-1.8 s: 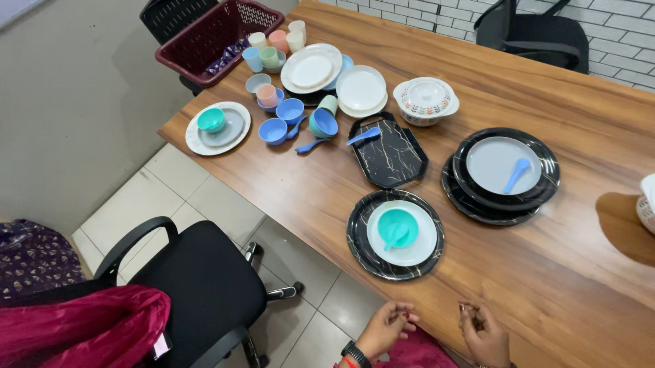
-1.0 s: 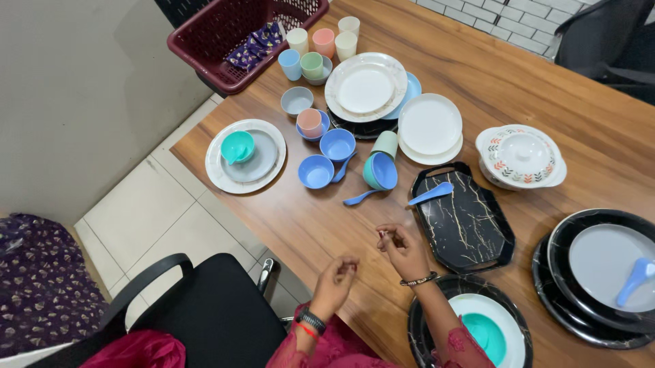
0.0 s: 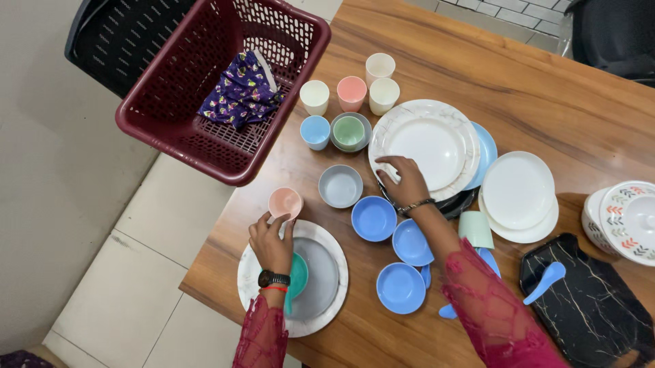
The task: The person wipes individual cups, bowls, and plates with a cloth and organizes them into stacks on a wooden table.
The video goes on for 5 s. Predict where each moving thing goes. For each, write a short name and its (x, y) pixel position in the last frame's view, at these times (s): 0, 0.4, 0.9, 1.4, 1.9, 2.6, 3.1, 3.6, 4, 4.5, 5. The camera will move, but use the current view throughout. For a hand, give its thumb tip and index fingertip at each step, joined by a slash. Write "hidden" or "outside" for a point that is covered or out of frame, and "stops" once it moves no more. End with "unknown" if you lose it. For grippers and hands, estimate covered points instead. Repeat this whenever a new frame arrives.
light green cup: (349, 132) (351, 136) (501, 296) outside outside outside stops
light blue cup: (315, 132) (315, 132) (307, 145) outside outside outside outside outside hidden hidden hidden
black marbled tray: (589, 304) (589, 304) (589, 304) (589, 304) (589, 304) (589, 304) (589, 304) (589, 304) (562, 296) (588, 286) (614, 287)
left hand: (295, 223)/(290, 216) (302, 201)/(287, 179) (320, 154)/(306, 159) outside outside outside outside outside (536, 333)/(508, 317) (560, 323)/(533, 301) (540, 344)/(533, 328)
right hand: (380, 174)/(379, 162) (354, 155)/(356, 143) (503, 322)/(508, 313) outside outside outside outside outside outside outside (631, 314)/(628, 302)

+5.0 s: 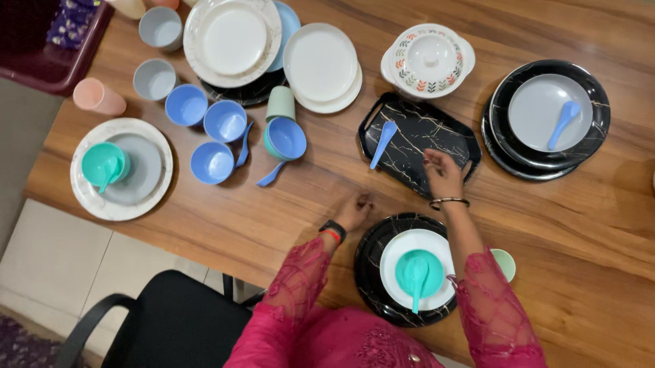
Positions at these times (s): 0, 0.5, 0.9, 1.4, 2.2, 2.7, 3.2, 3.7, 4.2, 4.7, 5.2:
black marbled tray: (420, 144) (435, 143) (445, 146) stops
blue bowl: (287, 137) (287, 137) (310, 142) (316, 145) (361, 190) stops
blue bowl: (212, 163) (212, 163) (212, 163) (212, 163) (212, 163) (212, 163) (212, 163) (212, 163) (229, 168) (237, 195) (232, 191)
blue bowl: (225, 121) (225, 121) (225, 121) (225, 121) (225, 121) (225, 121) (225, 121) (225, 121) (225, 121) (225, 121) (241, 121)
teal bowl: (274, 145) (274, 145) (274, 145) (292, 159) (298, 152) stops
blue spoon: (384, 143) (384, 143) (384, 143) (384, 143) (401, 139) (370, 189) (368, 194) (363, 200) stops
blue spoon: (271, 175) (271, 175) (271, 175) (271, 175) (271, 175) (271, 175) (271, 175) (280, 203) (237, 179) (235, 198) (238, 196)
blue spoon: (245, 146) (245, 146) (245, 146) (245, 146) (245, 146) (245, 146) (245, 146) (245, 146) (245, 146) (271, 146) (246, 104)
left hand: (372, 207)/(370, 197) (298, 246)/(296, 236) (275, 190)/(275, 179) (271, 175)/(265, 140) (290, 199)/(291, 185) (287, 196)/(288, 183) (279, 194)/(278, 184) (263, 193)/(262, 189) (214, 163)/(209, 149) (225, 193)/(228, 186) (232, 140)/(235, 147)
right hand: (432, 165)/(431, 155) (396, 153)/(403, 154) (311, 164)/(311, 150) (298, 167)/(303, 164) (401, 156)/(411, 154) (373, 212)/(376, 207) (378, 196)/(383, 191) (282, 205)/(288, 195) (248, 164)/(261, 171) (272, 160)/(279, 162) (241, 123)/(251, 127)

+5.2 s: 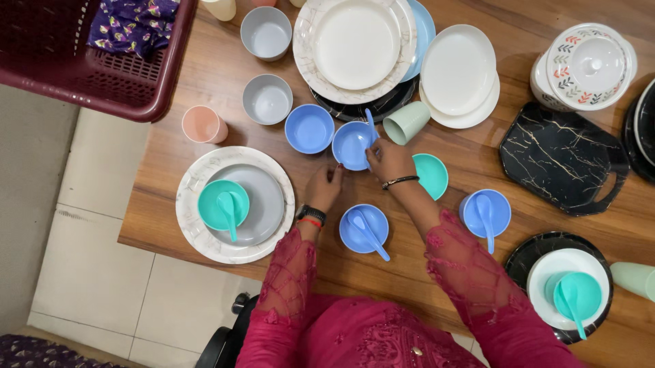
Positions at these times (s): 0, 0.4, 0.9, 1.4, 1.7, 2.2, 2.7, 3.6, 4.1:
blue bowl: (485, 214) (485, 214) (491, 218) (481, 206) (474, 157) (490, 154) stops
blue bowl: (363, 229) (363, 229) (363, 229) (377, 237) (385, 213) (388, 161) (404, 157) (404, 157) hidden
blue bowl: (354, 145) (361, 171) (358, 185) (349, 182) (347, 180) (341, 143) (359, 141) (359, 141) hidden
teal bowl: (429, 176) (429, 176) (429, 176) (429, 176) (429, 176) (436, 155) (453, 157) (453, 157) hidden
blue spoon: (486, 221) (486, 221) (484, 214) (483, 208) (474, 167) (487, 160) stops
blue spoon: (367, 233) (367, 233) (367, 233) (382, 241) (387, 220) (390, 168) (408, 164) (408, 164) hidden
blue spoon: (370, 129) (360, 161) (362, 179) (353, 177) (351, 173) (343, 137) (361, 133) (361, 133) hidden
left hand: (341, 167)/(337, 172) (346, 183)/(340, 191) (340, 196)/(334, 203) (360, 243)/(326, 207) (366, 223)/(335, 200) (369, 180)/(341, 165) (356, 215)/(354, 207) outside outside
right hand: (366, 152)/(373, 155) (387, 148)/(391, 144) (461, 195)/(470, 183) (465, 228)/(483, 213) (455, 186)/(480, 167) (441, 203)/(452, 179) (438, 244)/(452, 221) outside outside

